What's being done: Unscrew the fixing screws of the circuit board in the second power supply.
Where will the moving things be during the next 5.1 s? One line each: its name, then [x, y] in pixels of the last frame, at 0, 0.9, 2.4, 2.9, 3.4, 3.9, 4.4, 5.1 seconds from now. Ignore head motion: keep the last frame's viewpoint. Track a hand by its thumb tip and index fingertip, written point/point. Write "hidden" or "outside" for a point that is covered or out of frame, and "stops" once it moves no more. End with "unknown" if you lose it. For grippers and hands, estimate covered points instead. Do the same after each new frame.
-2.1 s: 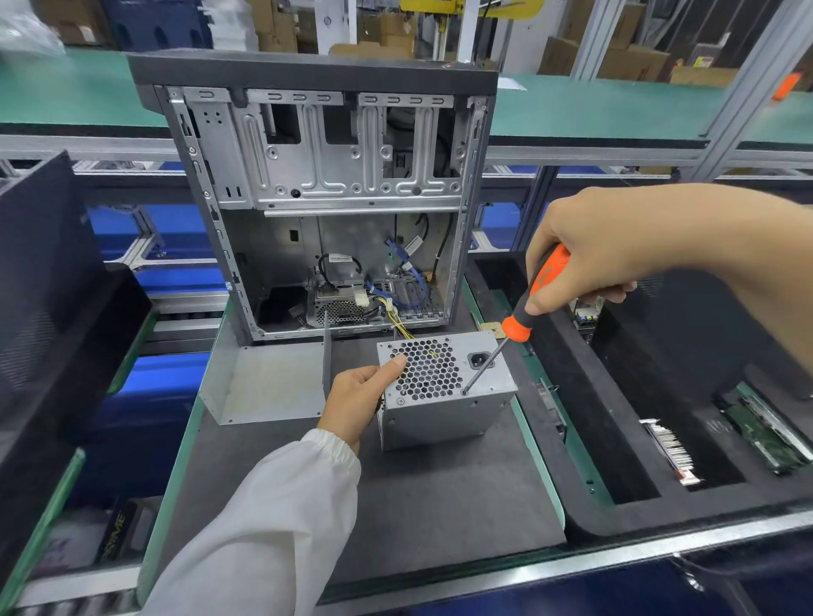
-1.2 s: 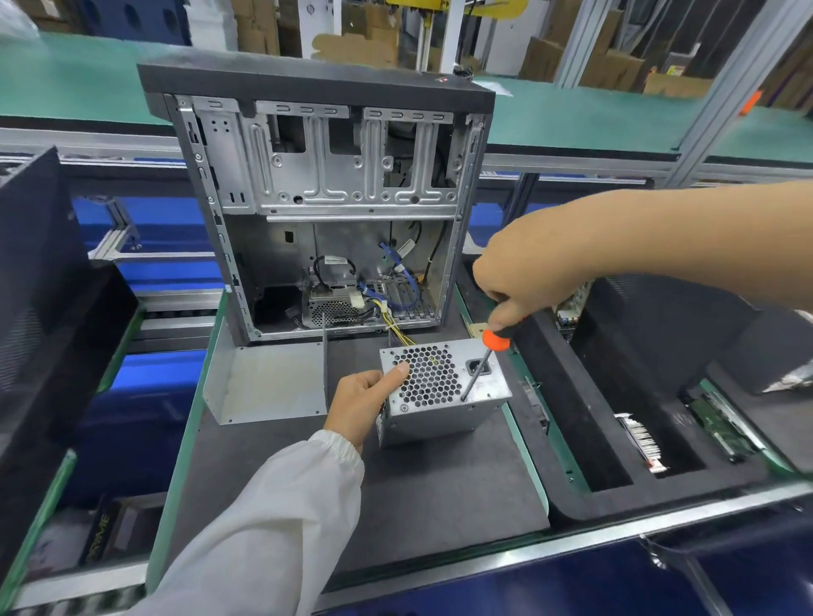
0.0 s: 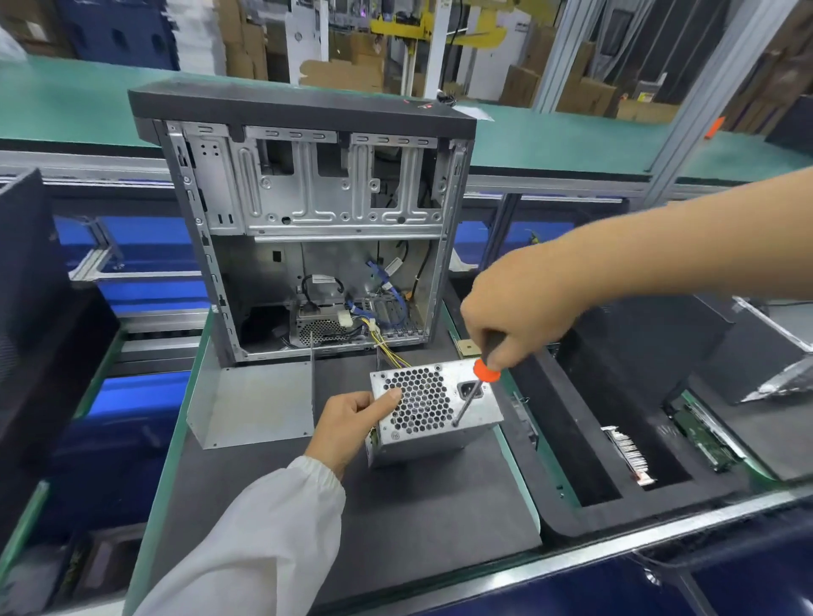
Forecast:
orange and black screwdriver: [486, 368] [500, 362] [483, 350] [471, 353] [495, 344] [485, 346] [483, 347] [479, 339]
left hand: [398, 390]/[383, 421] [395, 381]/[392, 408] [394, 373]/[382, 390] [394, 375]/[376, 397] [393, 376]/[375, 401] [393, 374]/[377, 398] [395, 374]/[385, 391] [448, 397]/[443, 370]
right hand: [499, 362]/[526, 343] [501, 364]/[523, 369] [491, 363]/[538, 324] [489, 303]/[494, 309] [489, 336]/[527, 338] [478, 362]/[536, 324] [498, 306]/[488, 300] [474, 340]/[482, 313]

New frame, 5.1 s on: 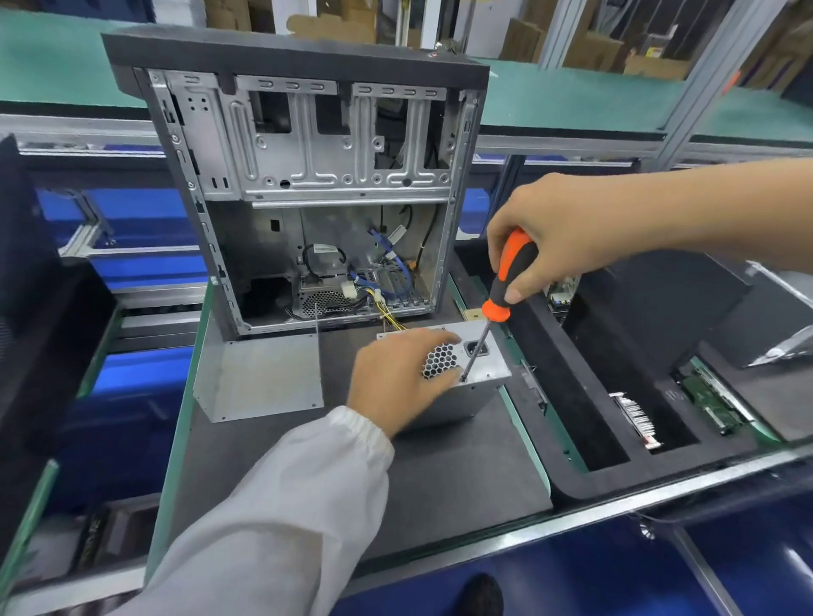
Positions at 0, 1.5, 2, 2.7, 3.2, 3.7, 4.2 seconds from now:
orange and black screwdriver: [498, 305] [501, 301] [517, 276] [447, 278] [419, 287] [435, 290] [452, 310]
small silver screw: [462, 380] [467, 373] hidden hidden [286, 475] hidden hidden
left hand: [463, 366]/[457, 339] [476, 371]/[456, 371] [456, 351]/[451, 360] [307, 410]/[314, 393] [275, 451]/[303, 440] [283, 420]/[318, 415] [383, 371]/[393, 386]
right hand: [493, 306]/[501, 277] [484, 266]/[527, 259] [513, 244]/[505, 242] [425, 255]/[448, 235] [395, 244]/[440, 253] [417, 245]/[460, 261] [440, 254]/[475, 272]

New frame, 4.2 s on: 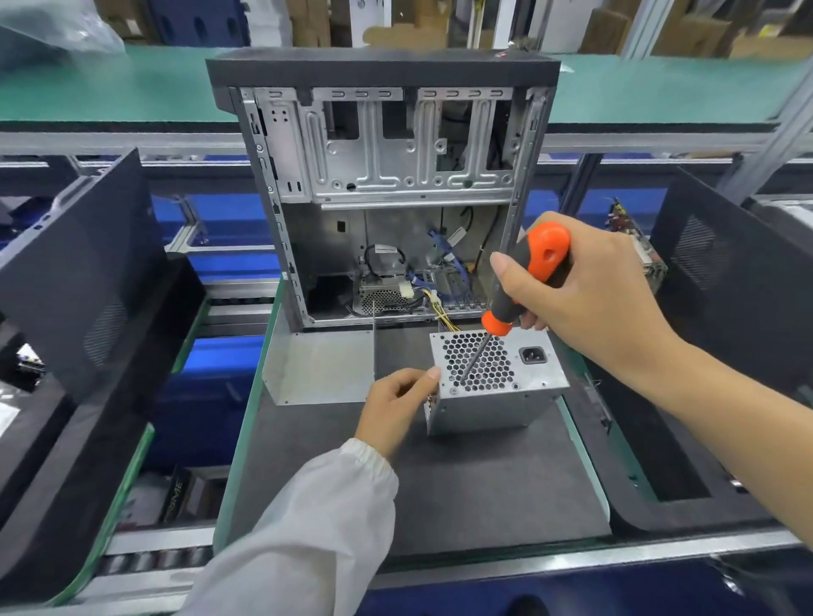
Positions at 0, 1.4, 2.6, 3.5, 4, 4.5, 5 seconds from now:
orange and black screwdriver: [504, 311] [466, 321] [479, 330] [482, 329] [489, 332] [494, 335] [488, 334]
left hand: [434, 370]/[443, 386] [443, 358]/[454, 385] [446, 347]/[441, 372] [448, 350]/[441, 373] stops
right hand: [495, 254]/[531, 273] [436, 275]/[482, 283] [499, 316]/[480, 298] [482, 321]/[520, 308] unknown

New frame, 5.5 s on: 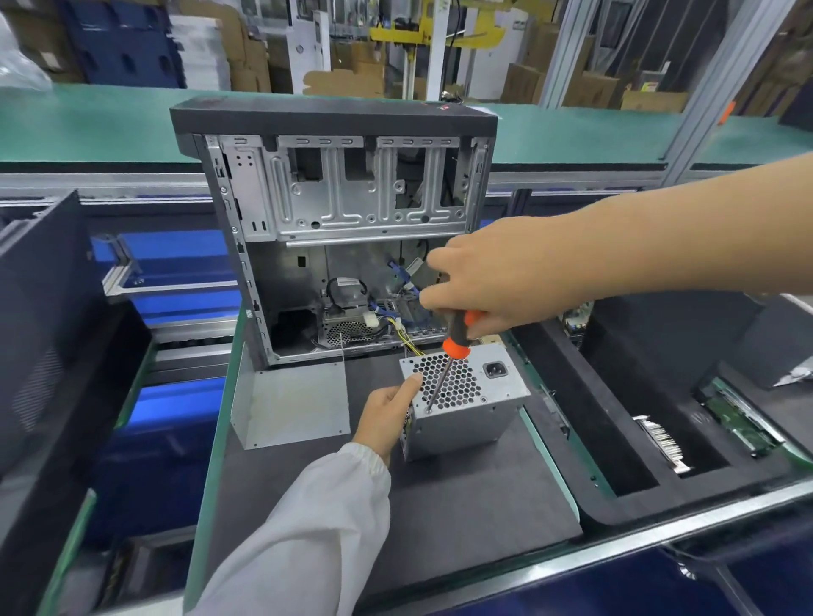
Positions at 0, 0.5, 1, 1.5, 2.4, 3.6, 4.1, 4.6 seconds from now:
orange and black screwdriver: [457, 344] [461, 352] [440, 348] [455, 341] [444, 339] [455, 335] [468, 348] [465, 341]
left hand: [423, 372]/[414, 394] [421, 373]/[421, 398] [421, 372]/[417, 394] [421, 372]/[422, 394] [412, 375]/[401, 370] [441, 413]/[438, 415] stops
right hand: [456, 328]/[447, 300] [439, 355]/[500, 311] [393, 291]/[436, 290] [422, 274]/[434, 279] [443, 330]/[436, 315] [445, 304]/[458, 290] [452, 289]/[475, 284] [426, 301]/[508, 299]

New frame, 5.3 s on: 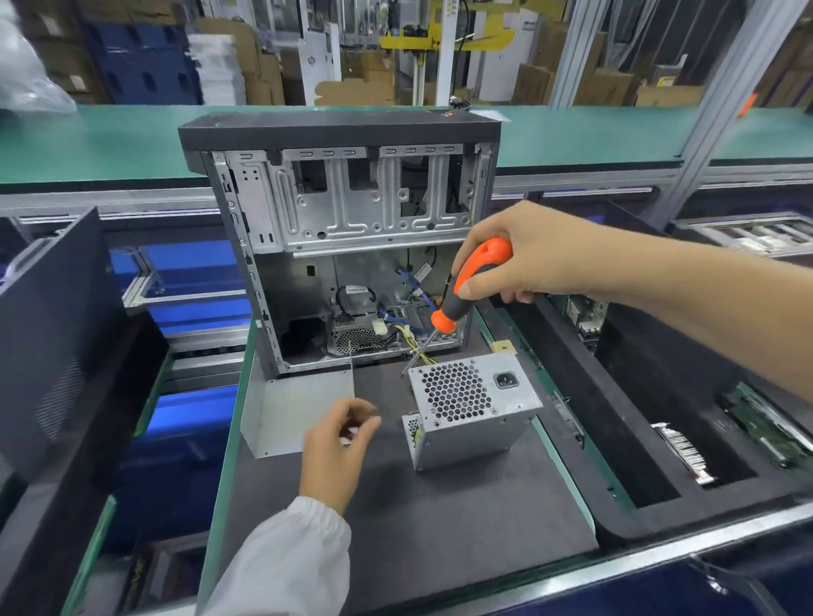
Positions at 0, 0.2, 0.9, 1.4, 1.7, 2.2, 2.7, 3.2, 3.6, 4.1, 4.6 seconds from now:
orange and black screwdriver: [451, 312] [454, 312] [534, 308] [548, 305] [552, 311] [555, 315] [550, 313] [506, 300] [512, 304] [520, 304] [523, 304]
small silver screw: [377, 415] [350, 472] hidden hidden hidden hidden hidden hidden hidden hidden hidden
left hand: [376, 422]/[375, 419] [346, 484]/[348, 477] [383, 398]/[395, 393] [522, 423]/[478, 344] [521, 415]/[481, 346] [520, 414]/[481, 346] [520, 414]/[481, 347] [505, 386]/[496, 368] [490, 348]/[508, 338] [494, 345]/[512, 338] [492, 346]/[510, 345]
right hand: [458, 289]/[455, 276] [460, 282]/[463, 266] [538, 260]/[550, 255] [544, 263]/[557, 246] [547, 267]/[562, 248] [551, 271]/[566, 252] [545, 272]/[560, 255] [480, 273]/[498, 243] [496, 283]/[491, 259] [487, 257]/[523, 258] [510, 293]/[505, 275]

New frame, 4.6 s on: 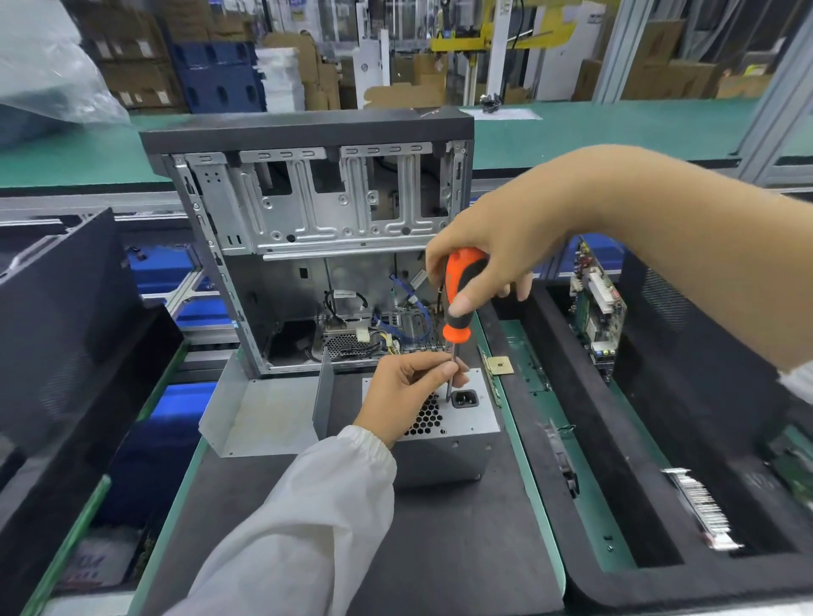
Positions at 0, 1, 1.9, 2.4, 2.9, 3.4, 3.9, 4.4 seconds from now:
right hand: [438, 308]/[445, 288] [457, 294]/[439, 294] [443, 296]/[446, 294] [443, 285]/[447, 281] [469, 311]/[438, 289] [432, 308]/[431, 269] [406, 288]/[475, 264] [437, 284]/[453, 271]

